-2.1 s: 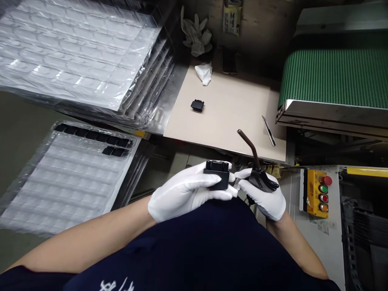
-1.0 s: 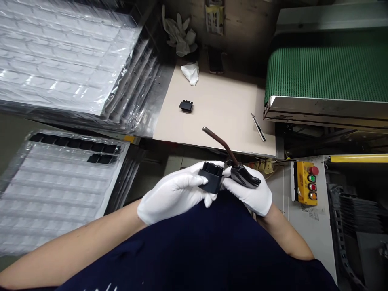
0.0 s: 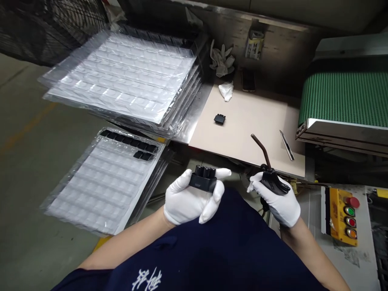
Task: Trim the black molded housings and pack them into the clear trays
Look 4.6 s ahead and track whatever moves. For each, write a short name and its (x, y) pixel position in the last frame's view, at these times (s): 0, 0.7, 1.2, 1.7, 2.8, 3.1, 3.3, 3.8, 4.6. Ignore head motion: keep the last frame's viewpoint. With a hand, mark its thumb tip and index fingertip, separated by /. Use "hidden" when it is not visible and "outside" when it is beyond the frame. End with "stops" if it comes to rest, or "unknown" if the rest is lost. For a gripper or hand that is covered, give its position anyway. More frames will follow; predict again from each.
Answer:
black molded housing: (203, 179) (172, 151) (189, 158) (215, 179) (287, 214) (285, 209) (277, 198) (251, 144) (247, 138)
black molded housing: (219, 120) (219, 120) (219, 120) (219, 120) (219, 120) (219, 120) (219, 120) (219, 120) (223, 133)
air blow gun with bent nozzle: (270, 176) (212, 161) (225, 159) (257, 189) (325, 234) (324, 232) (319, 225) (300, 212) (268, 209)
left hand: (189, 168)/(227, 172) (164, 139)/(187, 145) (184, 149)/(197, 159) (212, 170)/(230, 181) (287, 206)/(305, 220) (286, 199)/(301, 215) (279, 189)/(294, 204) (257, 146)/(253, 146) (229, 136)/(226, 135)
right hand: (251, 180)/(252, 183) (197, 169)/(190, 171) (208, 169)/(206, 142) (236, 194)/(234, 169) (305, 232)/(300, 223) (303, 227)/(298, 212) (296, 218)/(291, 222) (280, 206)/(273, 210) (265, 215)/(262, 205)

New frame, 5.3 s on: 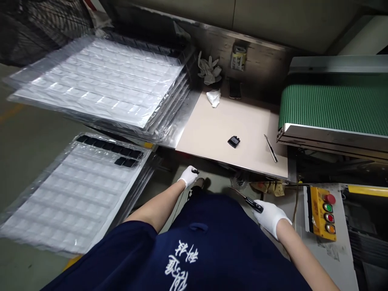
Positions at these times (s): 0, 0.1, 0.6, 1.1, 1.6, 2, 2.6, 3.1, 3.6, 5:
black molded housing: (195, 171) (195, 172) (200, 176) (196, 175) (201, 177) (201, 176) (203, 177) (237, 171) (234, 138) (222, 115)
air blow gun with bent nozzle: (251, 203) (247, 203) (246, 201) (244, 201) (242, 198) (239, 200) (238, 201) (286, 192) hidden hidden
left hand: (201, 170)/(200, 170) (201, 172)/(199, 170) (204, 178)/(204, 172) (202, 172)/(201, 169) (205, 178)/(205, 171) (207, 176)/(206, 172) (203, 181)/(210, 167) (233, 178)/(241, 164) (232, 148)/(245, 137) (219, 116)/(239, 121)
right hand: (253, 212)/(252, 214) (252, 209)/(250, 212) (249, 210)/(248, 212) (246, 212)/(244, 212) (244, 207)/(244, 208) (242, 212)/(242, 212) (239, 207)/(243, 211) (284, 185)/(281, 184) (252, 185)/(252, 187) (238, 128)/(233, 129)

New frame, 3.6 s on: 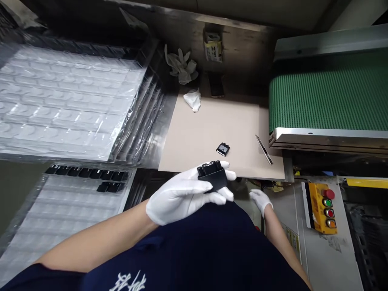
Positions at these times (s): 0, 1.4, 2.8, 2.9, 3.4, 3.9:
black molded housing: (212, 176) (198, 145) (218, 159) (219, 159) (198, 152) (199, 148)
left hand: (212, 187)/(228, 166) (191, 144)/(220, 142) (213, 159)/(239, 158) (214, 159)/(236, 156) (206, 154)/(210, 151) (204, 149)/(218, 144)
right hand: (249, 188)/(250, 190) (218, 155)/(212, 156) (234, 180)/(228, 174) (233, 175)/(227, 173) (219, 155)/(226, 145) (210, 156)/(219, 143)

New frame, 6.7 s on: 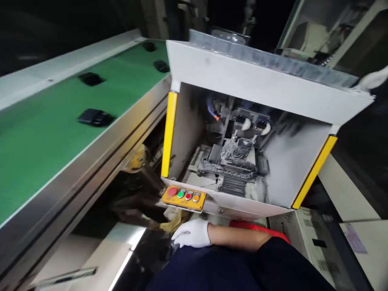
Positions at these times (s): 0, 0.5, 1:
right hand: (175, 243)/(171, 242) (193, 233)/(191, 233) (166, 256)/(172, 249)

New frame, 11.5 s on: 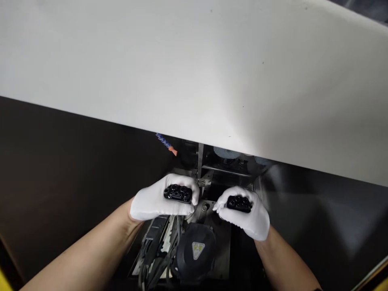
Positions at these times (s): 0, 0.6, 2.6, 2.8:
black molded housing: (178, 193) (167, 195) hidden hidden

